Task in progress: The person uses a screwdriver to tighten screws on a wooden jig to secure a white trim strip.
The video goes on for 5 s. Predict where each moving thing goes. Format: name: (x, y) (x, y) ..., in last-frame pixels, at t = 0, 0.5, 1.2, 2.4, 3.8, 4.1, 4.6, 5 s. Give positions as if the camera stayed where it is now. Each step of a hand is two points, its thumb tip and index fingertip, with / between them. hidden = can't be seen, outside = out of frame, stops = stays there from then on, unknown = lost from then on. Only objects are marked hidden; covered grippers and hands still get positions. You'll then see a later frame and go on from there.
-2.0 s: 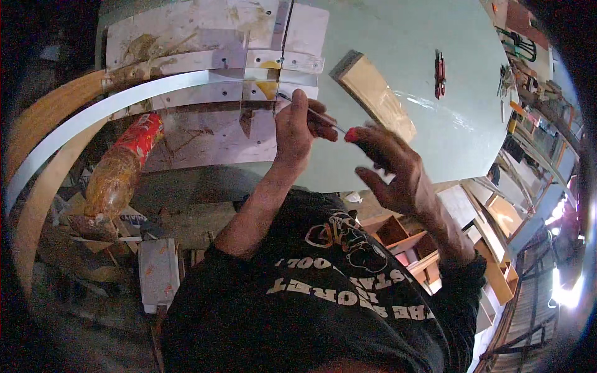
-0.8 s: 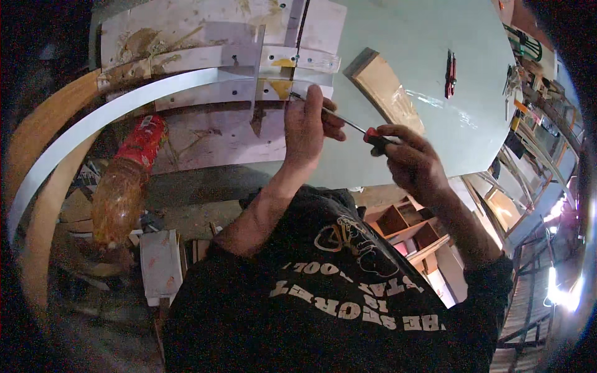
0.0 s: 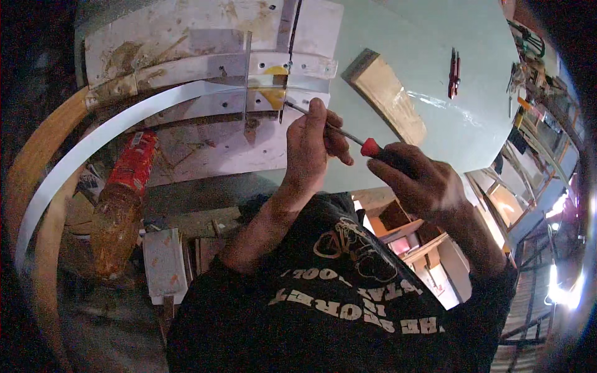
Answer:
screwdriver with red and black handle: (356, 140) (357, 139) (365, 141) (370, 155) (395, 170) (396, 171) (389, 175) (389, 175)
white trim strip: (138, 111) (138, 111) (138, 111) (138, 111) (138, 111) (138, 111) (61, 189) (83, 186)
left hand: (311, 98)/(339, 122) (310, 98)/(333, 124) (300, 98)/(320, 120) (278, 103)/(296, 108) (311, 67)/(293, 52) (311, 61)/(281, 52) (151, 86)/(135, 82) (146, 88)/(121, 87)
right hand: (392, 176)/(378, 158) (385, 175)/(376, 163) (384, 163)/(376, 154) (366, 180)/(358, 159) (364, 164)/(365, 152) (364, 168)/(363, 156) (350, 139)/(349, 124) (311, 76)/(311, 76)

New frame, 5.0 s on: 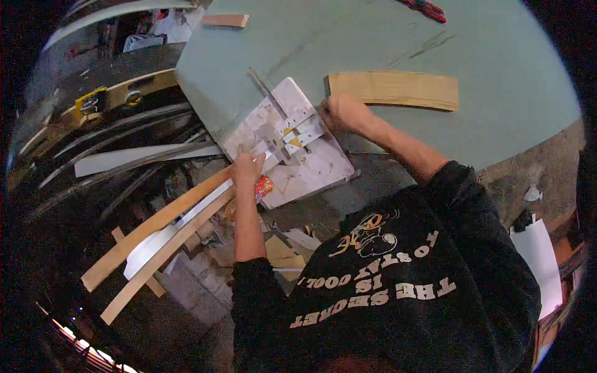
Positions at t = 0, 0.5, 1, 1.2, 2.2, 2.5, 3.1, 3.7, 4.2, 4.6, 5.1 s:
white trim strip: (224, 188) (228, 186) (225, 185) (220, 190) (219, 190) (231, 180) (236, 178) (236, 177) (236, 183) (246, 176) (246, 176)
wide light wooden block: (395, 89) (395, 89) (395, 89) (395, 89) (395, 89) (395, 89) (395, 89) (395, 89) (395, 89) (394, 81) (439, 122)
left hand: (262, 156)/(252, 158) (268, 154)/(254, 155) (259, 161)/(250, 159) (250, 169)/(242, 167) (249, 156)/(243, 156) (269, 155)/(264, 155) (277, 159)/(271, 157) (260, 154)/(258, 158) (275, 165)/(270, 159) outside outside
right hand: (322, 115)/(331, 112) (345, 99)/(352, 101) (355, 91)/(364, 94) (338, 104)/(348, 104) (318, 118)/(324, 116) (337, 101)/(343, 101) (350, 89)/(357, 91) (350, 99)/(356, 98) (351, 106)/(354, 96) (432, 102)/(432, 73) (449, 151)/(469, 136)

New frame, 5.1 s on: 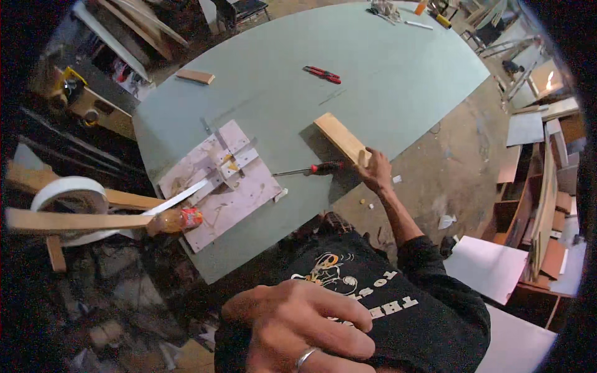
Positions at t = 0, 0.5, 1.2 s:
white trim strip: (182, 196) (182, 196) (183, 216)
left hand: outside (349, 326)/(359, 328) (266, 250)/(262, 245)
right hand: (357, 163)/(369, 148) (269, 137)/(273, 135) (251, 166)/(258, 165)

